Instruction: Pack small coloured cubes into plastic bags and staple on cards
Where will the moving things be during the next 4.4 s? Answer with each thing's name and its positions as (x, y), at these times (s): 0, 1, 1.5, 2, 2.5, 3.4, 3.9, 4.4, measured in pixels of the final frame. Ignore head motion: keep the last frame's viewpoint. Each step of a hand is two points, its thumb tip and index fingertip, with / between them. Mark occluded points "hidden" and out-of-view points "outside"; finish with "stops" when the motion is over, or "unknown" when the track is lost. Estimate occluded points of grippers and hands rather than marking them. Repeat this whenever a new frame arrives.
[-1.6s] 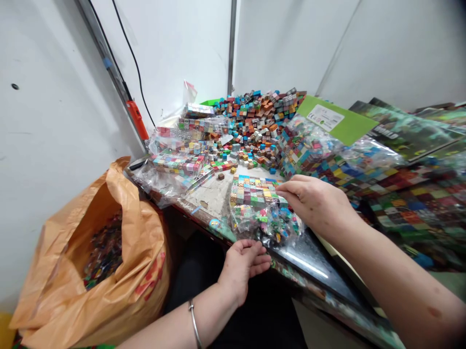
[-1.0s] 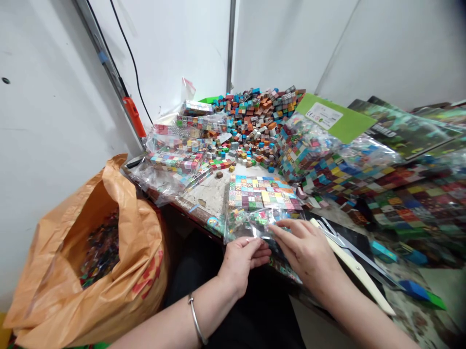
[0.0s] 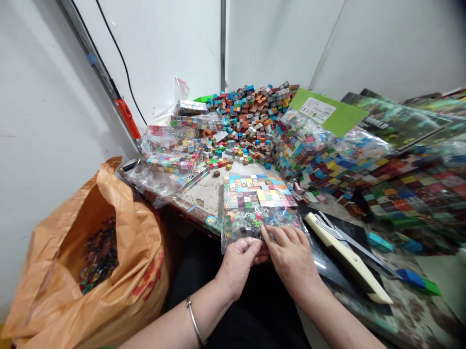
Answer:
large cream stapler: (347, 255) (347, 255) (347, 255) (347, 255) (347, 255) (341, 248) (355, 254) (287, 304)
left hand: (262, 241)/(270, 244) (258, 238)/(262, 245) (259, 239)/(264, 247) (260, 240)/(263, 244) (256, 238)/(261, 242) (257, 239)/(260, 248) stops
right hand: (267, 243)/(260, 228) (296, 279)/(286, 257) (293, 257)/(286, 240) (286, 265)/(277, 244) (268, 243)/(264, 238) (340, 248)/(360, 231) (350, 260)/(344, 250) (291, 319)/(276, 307)

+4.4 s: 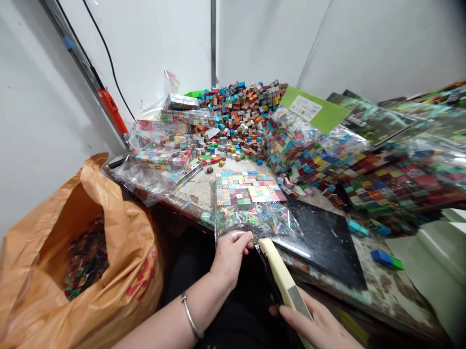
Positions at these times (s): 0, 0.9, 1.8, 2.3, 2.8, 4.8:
large cream stapler: (284, 286) (275, 276) (275, 276) (275, 277) (271, 275) (276, 253)
right hand: (285, 301)/(271, 292) (269, 281)/(264, 276) unknown

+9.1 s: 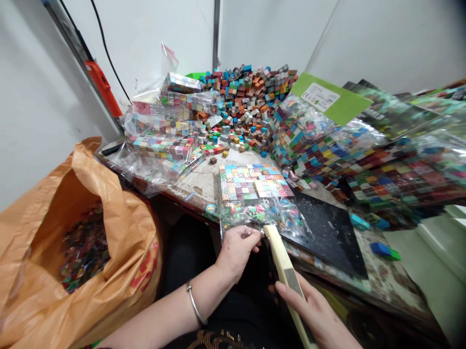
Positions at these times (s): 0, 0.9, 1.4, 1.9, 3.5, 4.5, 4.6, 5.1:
large cream stapler: (286, 271) (285, 272) (290, 288) (328, 272) (291, 281) (284, 276) stops
right hand: (280, 278)/(269, 267) (280, 279)/(272, 258) (288, 304)/(280, 279) (322, 278)/(296, 263) (295, 293)/(283, 281) (280, 286)/(271, 264) (279, 285)/(271, 264) (279, 288)/(268, 270)

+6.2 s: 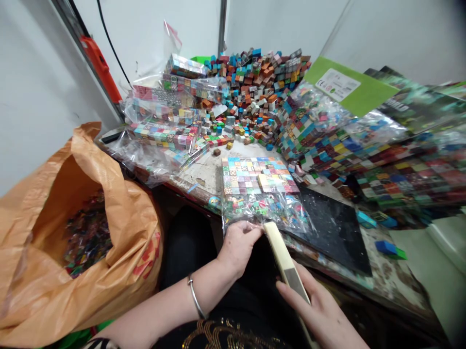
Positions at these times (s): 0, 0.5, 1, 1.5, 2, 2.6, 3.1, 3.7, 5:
clear plastic bag of coloured cubes: (262, 191) (264, 192) (265, 193) (265, 192) (267, 191) (258, 189) (262, 192) (249, 189) (260, 158)
large cream stapler: (288, 270) (286, 271) (292, 278) (354, 220) (371, 228) stops
left hand: (263, 227)/(264, 232) (265, 229)/(268, 228) (266, 229)/(267, 230) (270, 229)/(271, 234) (271, 226)/(272, 232) (278, 227)/(279, 233) (277, 226)/(279, 234) (278, 226)/(279, 235) (246, 116)/(249, 132)
right hand: (281, 280)/(277, 255) (283, 287)/(285, 256) (286, 299)/(283, 263) (347, 231)/(362, 217) (306, 252)/(292, 231) (297, 229)/(284, 214) (313, 225)/(312, 220) (286, 213)/(278, 193) (318, 111)/(331, 132)

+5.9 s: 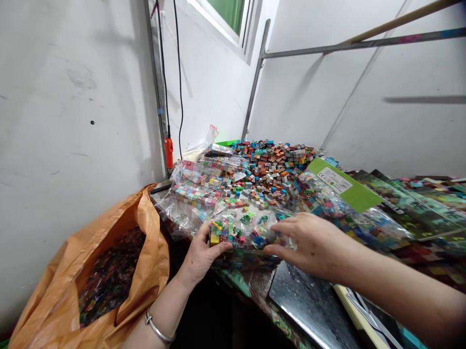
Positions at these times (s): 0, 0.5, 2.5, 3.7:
left hand: (230, 242)/(224, 223) (231, 238)/(225, 214) (234, 206)/(234, 206) (244, 218)/(237, 185)

